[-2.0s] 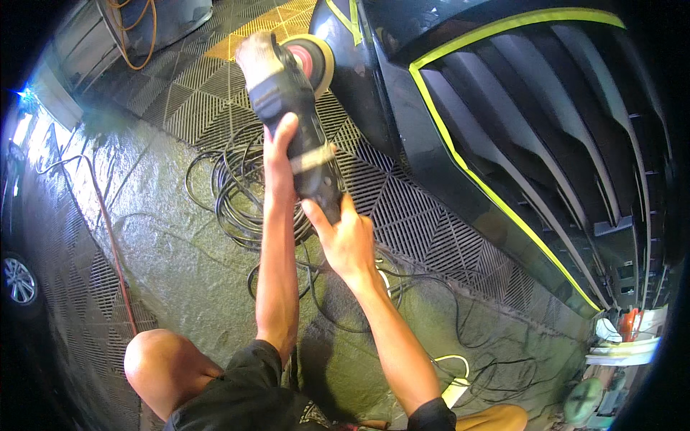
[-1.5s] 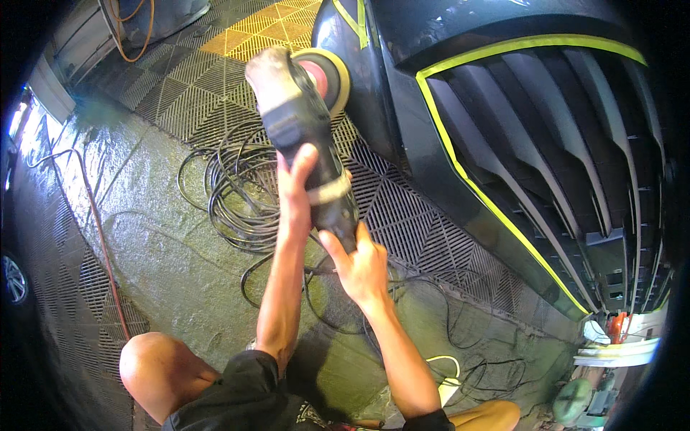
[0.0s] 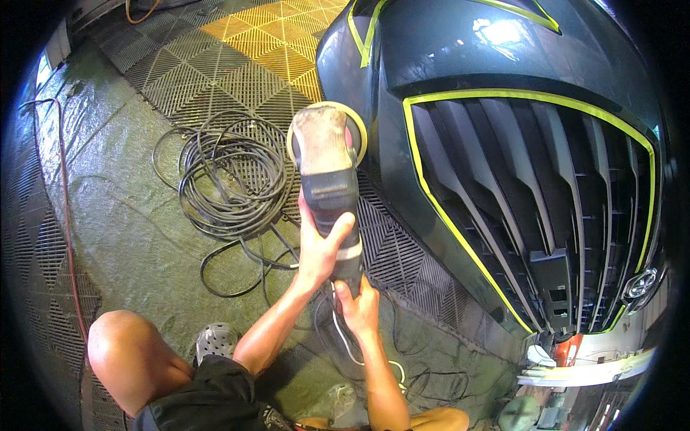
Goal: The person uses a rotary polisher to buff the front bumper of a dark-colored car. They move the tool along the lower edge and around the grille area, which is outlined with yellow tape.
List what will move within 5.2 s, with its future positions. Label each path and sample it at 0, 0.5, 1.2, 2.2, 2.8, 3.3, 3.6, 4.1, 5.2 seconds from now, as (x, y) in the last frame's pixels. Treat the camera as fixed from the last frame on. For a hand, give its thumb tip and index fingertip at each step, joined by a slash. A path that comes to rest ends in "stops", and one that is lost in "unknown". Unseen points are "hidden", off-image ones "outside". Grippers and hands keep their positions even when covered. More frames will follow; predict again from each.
black rotary polisher with yellow pad: (331, 196) (333, 218) (325, 197) (309, 116) (307, 77) (333, 192) (367, 201) (351, 180) (341, 77)
left hand: (350, 215)/(314, 181) (353, 241)/(314, 205) (345, 216)/(305, 178) (327, 130)/(292, 104) (318, 70)/(305, 62) (331, 187)/(349, 186) (334, 213)/(419, 214) (321, 198)/(414, 193) (338, 77)/(383, 82)
right hand: (334, 281)/(344, 270) (335, 296)/(344, 284) (328, 279)/(333, 269) (303, 214)/(311, 218) (301, 155)/(316, 163) (391, 360)/(435, 283) outside/(483, 318) outside/(437, 271) (349, 25)/(421, 3)

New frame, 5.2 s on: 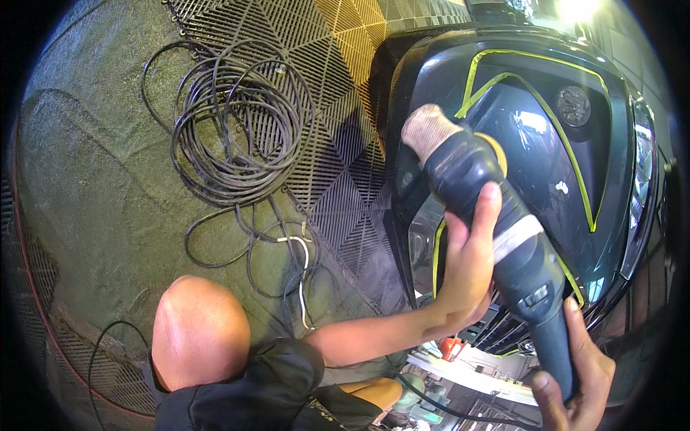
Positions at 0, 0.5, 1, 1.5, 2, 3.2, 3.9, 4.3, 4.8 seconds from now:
black rotary polisher with yellow pad: (494, 213) (445, 251) (485, 215) (441, 264) (492, 229) (459, 228) (469, 221) (463, 212) (503, 262)
left hand: (479, 183)/(488, 187) (426, 235)/(475, 249) (468, 196)/(486, 204) (408, 254)/(467, 271) (476, 204)/(501, 210) (486, 300)/(476, 255) (483, 256)/(471, 232) (476, 255)/(469, 230) (511, 332)/(500, 280)
right hand: (545, 367)/(566, 299) (503, 400)/(518, 334) (533, 376)/(550, 314) (486, 410)/(499, 350) (527, 389)/(554, 326) (404, 372)/(448, 324) (388, 330)/(436, 308) (377, 320)/(422, 300) (378, 358)/(441, 350)

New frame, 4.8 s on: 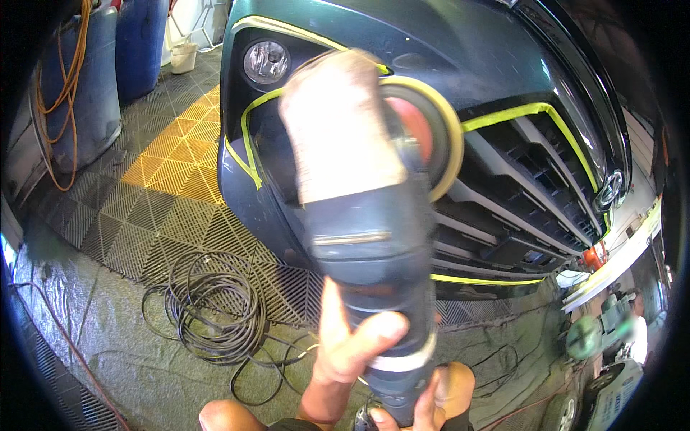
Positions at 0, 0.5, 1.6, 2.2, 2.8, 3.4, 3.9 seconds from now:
black rotary polisher with yellow pad: (372, 237) (368, 249) (400, 257) (397, 266) (347, 279) (304, 244) (320, 239)
left hand: (386, 320)/(381, 258) (402, 312)/(400, 260) (461, 336)/(435, 272) (447, 340)/(418, 273) (343, 326)/(358, 272) (281, 242)/(318, 234) (325, 265)/(344, 257)
right hand: (366, 406)/(430, 362) (399, 413)/(443, 359) outside/(434, 327) outside/(433, 333) (394, 425)/(396, 329) (361, 405)/(363, 298) (395, 406)/(398, 300)

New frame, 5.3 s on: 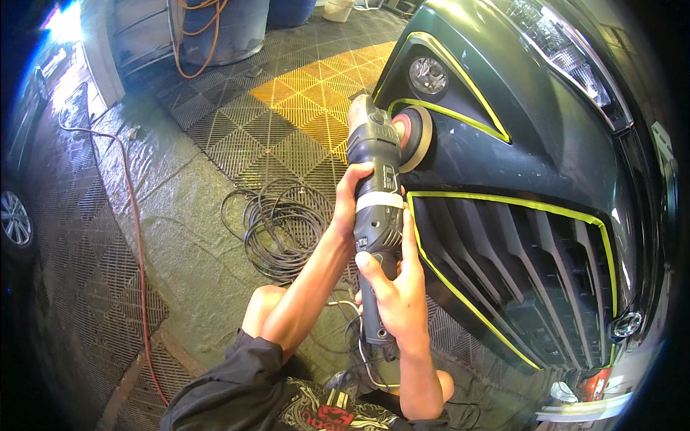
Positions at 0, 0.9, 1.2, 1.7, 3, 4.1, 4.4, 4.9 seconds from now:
black rotary polisher with yellow pad: (378, 185) (373, 227) (374, 195) (371, 197) (382, 217) (381, 215) (381, 209) (378, 207)
left hand: (363, 163)/(396, 181) (357, 215)/(396, 240) (350, 183)/(393, 194) (340, 190)/(383, 181) (359, 212)/(393, 230) (356, 211)/(398, 231) (353, 199)/(398, 214) (351, 201)/(386, 188)
right hand: (358, 258)/(410, 211) (351, 309)/(404, 263) (348, 280)/(402, 233) (352, 278)/(399, 229) (374, 311)/(413, 262) (367, 311)/(413, 261) (368, 300)/(410, 248) (364, 296)/(404, 246)

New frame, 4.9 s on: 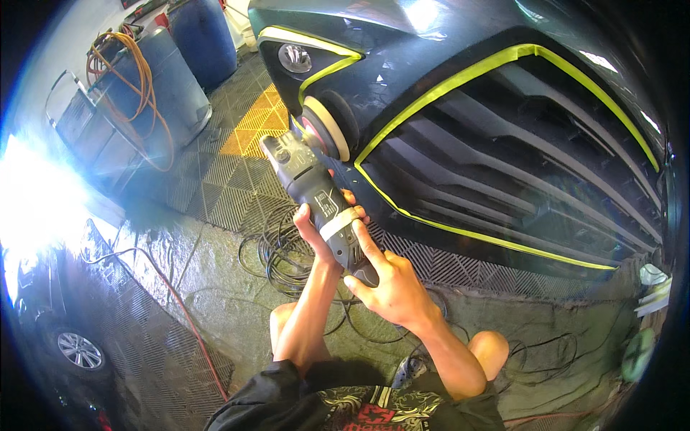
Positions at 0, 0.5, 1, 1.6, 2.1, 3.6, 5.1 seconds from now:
black rotary polisher with yellow pad: (321, 196) (324, 206) (337, 205) (339, 207) (326, 208) (349, 216) (358, 229)
left hand: (295, 204)/(331, 174) (300, 214)/(335, 186) (325, 228)/(366, 214) (325, 233)/(369, 217) (303, 214)/(347, 207) (359, 251)/(397, 237) (356, 256)/(392, 231)
right hand: (350, 283)/(361, 218) (349, 292)/(363, 231) (366, 311)/(399, 247) (357, 314)/(415, 257) (339, 291)/(382, 284) (365, 344)/(411, 325) (380, 369)/(429, 342)

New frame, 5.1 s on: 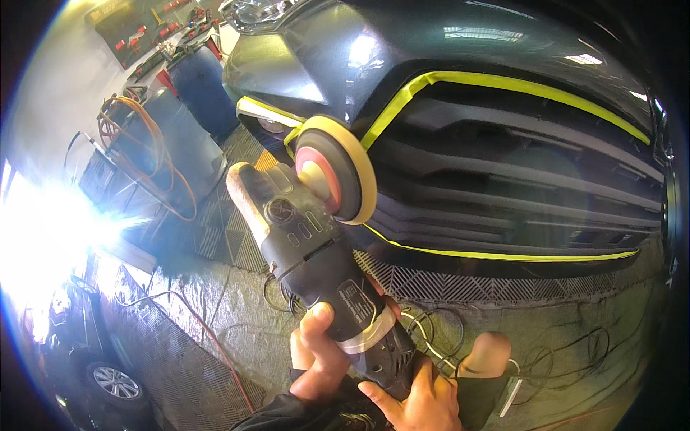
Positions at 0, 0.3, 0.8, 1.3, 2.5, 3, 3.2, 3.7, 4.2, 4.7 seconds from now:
black rotary polisher with yellow pad: (328, 275) (324, 271) (324, 270) (319, 263) (306, 253) (302, 247) (299, 241) (291, 232) (286, 227) (287, 221)
left hand: (309, 302)/(359, 274) (306, 287)/(353, 269) (305, 295)/(362, 271) (298, 292)/(351, 273) (291, 252)/(335, 253) (288, 234)/(330, 230) (285, 227)/(325, 223) (281, 219)/(320, 215) (278, 213)/(312, 208) (280, 208)/(311, 204)
right hand: (357, 388)/(414, 365) (353, 378)/(406, 354) (357, 395)/(412, 365) (341, 405)/(392, 373) (331, 387)/(374, 337) (332, 368)/(372, 316) (337, 354)/(363, 292) (327, 331)/(340, 283) (314, 314)/(331, 271) (312, 304)/(327, 254)

